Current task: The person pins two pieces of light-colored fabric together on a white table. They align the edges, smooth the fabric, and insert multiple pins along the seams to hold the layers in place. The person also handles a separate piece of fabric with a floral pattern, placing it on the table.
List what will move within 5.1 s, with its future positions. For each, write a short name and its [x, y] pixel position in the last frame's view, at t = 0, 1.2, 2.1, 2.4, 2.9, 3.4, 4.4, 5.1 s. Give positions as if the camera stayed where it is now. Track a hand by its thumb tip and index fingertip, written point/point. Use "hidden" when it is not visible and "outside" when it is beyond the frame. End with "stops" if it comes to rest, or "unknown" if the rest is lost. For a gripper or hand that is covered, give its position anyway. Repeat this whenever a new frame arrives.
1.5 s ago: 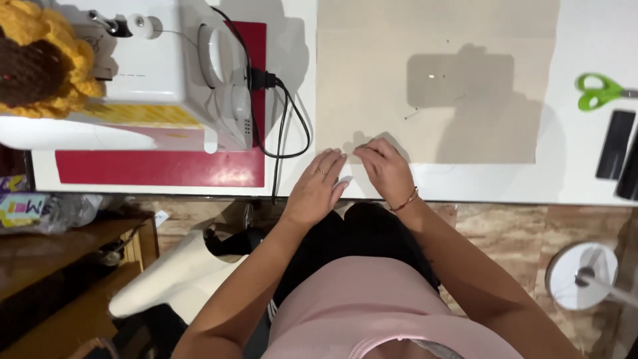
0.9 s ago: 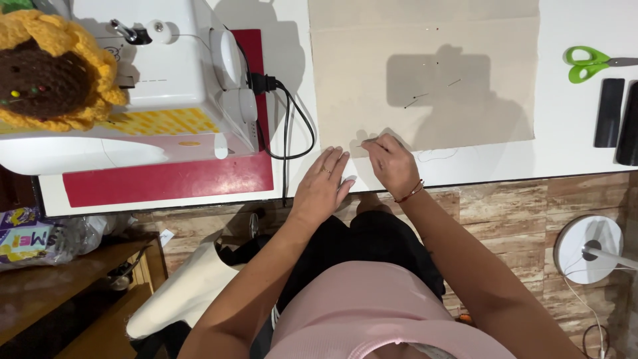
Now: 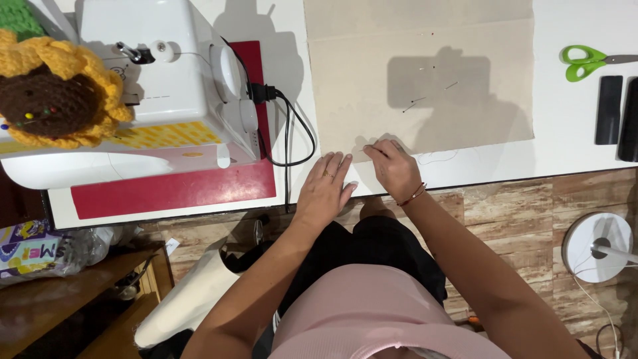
sewing pin: [418, 100] [418, 100] [418, 106] [505, 76] [529, 130] [522, 135] [525, 129] [510, 134]
left hand: [355, 185]/[349, 156] [354, 185]/[352, 159] [389, 146]/[377, 112] [393, 137]/[381, 102] [509, 166]/[516, 134] [506, 165]/[511, 139] [505, 166]/[507, 137] [501, 162]/[506, 141]
right hand: [373, 148]/[364, 149] [364, 152]/[358, 149] [418, 110]/[421, 104] [510, 86]/[508, 77] [530, 130]/[531, 124] [527, 136]/[527, 133] [538, 129]/[523, 129] [519, 133]/[516, 130]

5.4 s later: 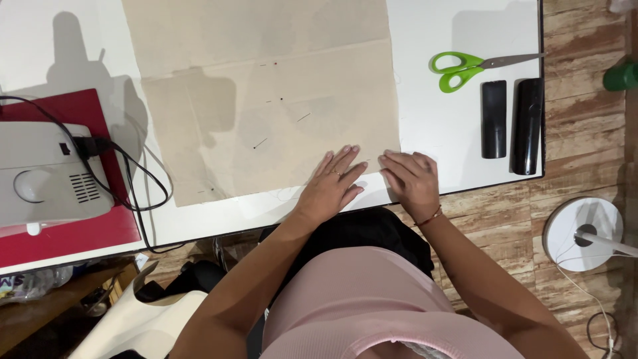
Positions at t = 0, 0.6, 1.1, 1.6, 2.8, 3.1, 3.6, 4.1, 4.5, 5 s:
sewing pin: [303, 117] [303, 117] [312, 116] [350, 37] outside outside outside outside outside outside
left hand: [362, 190]/[366, 165] [342, 180]/[346, 154] [237, 155]/[211, 128] [297, 38]/[297, 4] outside outside outside stops
right hand: [381, 170]/[380, 158] [395, 169]/[391, 157] [316, 118]/[311, 108] [356, 47]/[350, 36] outside outside outside outside outside outside

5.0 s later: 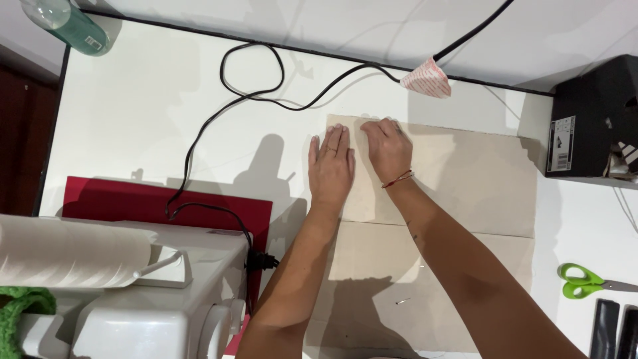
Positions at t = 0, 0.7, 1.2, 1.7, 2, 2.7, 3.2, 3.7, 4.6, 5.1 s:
beige layered fabric: [425, 229] [425, 229] [425, 229] [425, 229] [425, 229] [425, 229] [425, 229] [422, 231] [439, 231] [430, 232]
sewing pin: [401, 302] [401, 302] [401, 302] [401, 302] [396, 303] [537, 190] [526, 163] [531, 162] [540, 159] [543, 160]
left hand: [351, 149]/[346, 129] [353, 151]/[353, 131] [343, 152]/[337, 128] [375, 240]/[360, 208] [368, 241]/[357, 210] [474, 227]/[483, 195] [496, 154]/[500, 137] [514, 152]/[510, 148] [526, 158]/[518, 152] [512, 165]/[509, 161]
right hand: [369, 124]/[363, 128] [359, 131]/[359, 125] [390, 148]/[393, 124] [470, 267]/[457, 261] [393, 309]/[396, 303] [541, 193]/[543, 187] [531, 160]/[531, 159] stops

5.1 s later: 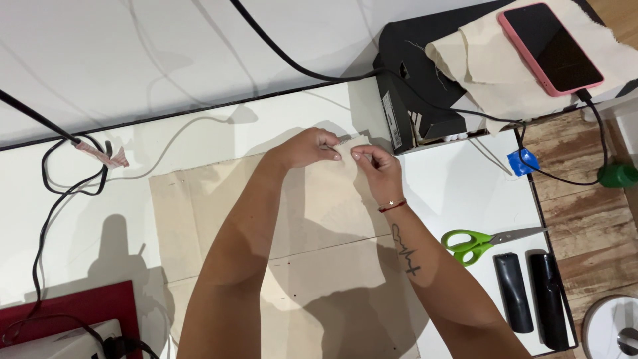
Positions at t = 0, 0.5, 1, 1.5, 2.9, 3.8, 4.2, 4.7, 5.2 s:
beige layered fabric: [279, 258] [285, 255] [285, 246] [285, 246] [285, 246] [285, 246] [285, 246] [284, 243] [275, 251]
sewing pin: hidden hidden hidden hidden outside [252, 313] [190, 270] [182, 275] [176, 280]
sewing pin: hidden hidden hidden hidden outside [265, 317] stops
left hand: [340, 161]/[342, 156] [336, 150]/[341, 131] [246, 283]/[217, 262] [238, 331]/[211, 309] outside [190, 304]/[179, 295] [191, 272]/[177, 277] [183, 272]/[182, 270] [179, 275]/[181, 271]
right hand: [353, 155]/[352, 151] [374, 161]/[366, 138] [342, 242]/[345, 204] [341, 232]/[344, 194] outside [260, 309]/[252, 306] [194, 266]/[190, 263] [186, 271]/[182, 272] [185, 274]/[179, 276]

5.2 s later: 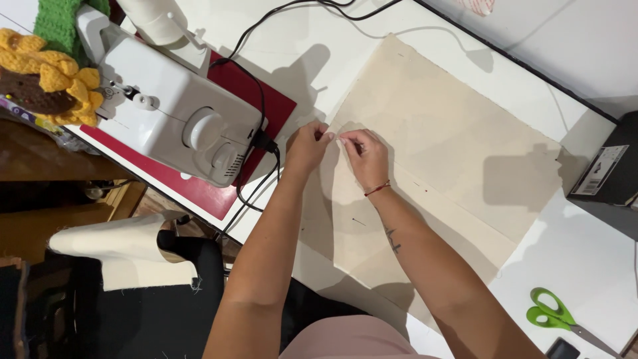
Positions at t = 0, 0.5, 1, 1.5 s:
left hand: [332, 136]/[329, 135] [328, 146]/[329, 141] [329, 148]/[327, 147] [297, 148]/[315, 128]
right hand: [343, 140]/[341, 137] [343, 141]/[340, 136] [343, 138]/[342, 134] [361, 155]/[355, 144]

